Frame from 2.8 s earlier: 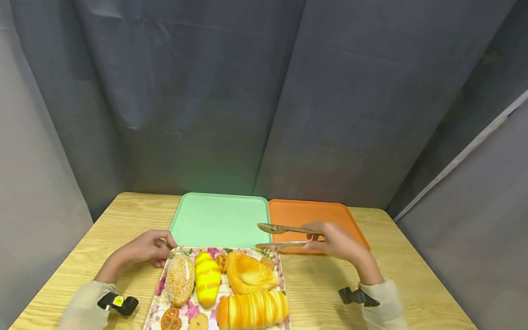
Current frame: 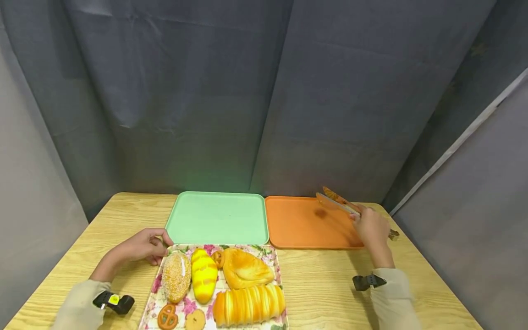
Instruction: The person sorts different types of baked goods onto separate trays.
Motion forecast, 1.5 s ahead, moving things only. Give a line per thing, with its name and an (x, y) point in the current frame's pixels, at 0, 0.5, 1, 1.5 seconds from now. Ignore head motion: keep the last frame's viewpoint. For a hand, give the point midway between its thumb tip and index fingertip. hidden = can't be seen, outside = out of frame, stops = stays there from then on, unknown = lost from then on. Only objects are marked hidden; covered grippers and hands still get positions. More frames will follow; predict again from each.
metal tongs: (349, 209) (350, 214) (348, 210) (330, 195)
small swirl cookie: (327, 198) (326, 207) (324, 212) (324, 212)
right hand: (358, 210) (358, 215) (356, 213) (338, 203)

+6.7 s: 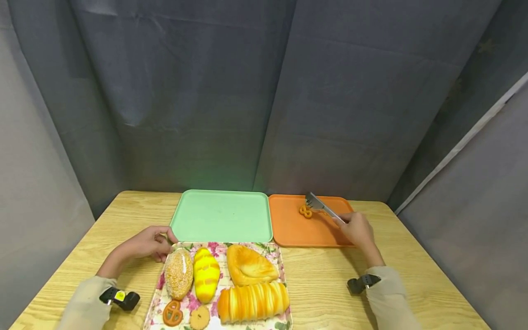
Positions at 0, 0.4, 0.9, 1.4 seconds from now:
metal tongs: (328, 211) (330, 209) (325, 204) (308, 199)
right hand: (340, 217) (340, 216) (338, 213) (320, 207)

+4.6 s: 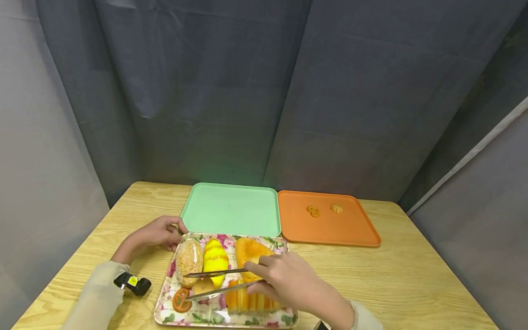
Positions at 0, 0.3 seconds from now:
metal tongs: (229, 280) (232, 261)
round golden cookie: (203, 287) (206, 263)
right hand: (255, 278) (258, 261)

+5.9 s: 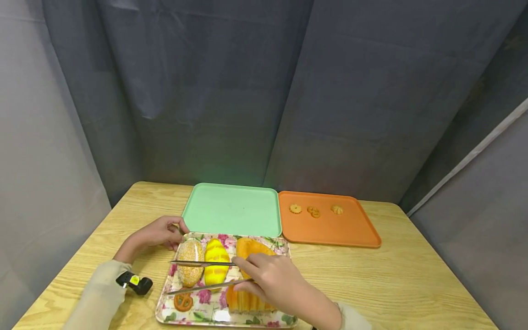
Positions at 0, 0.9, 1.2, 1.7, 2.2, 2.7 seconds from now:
metal tongs: (219, 275) (210, 287) (211, 286) (211, 285) (211, 283) (220, 265)
brown patterned cookie: (183, 301) (183, 301) (184, 293) (184, 293) (184, 290) (189, 269)
right hand: (240, 271) (233, 286) (236, 285) (236, 285) (238, 283) (244, 262)

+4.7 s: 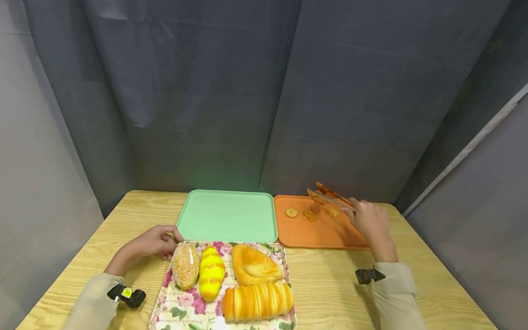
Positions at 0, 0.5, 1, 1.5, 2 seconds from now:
brown patterned cookie: (320, 197) (322, 204) (321, 206) stops
right hand: (351, 204) (353, 209) (351, 212) (353, 217) (346, 204)

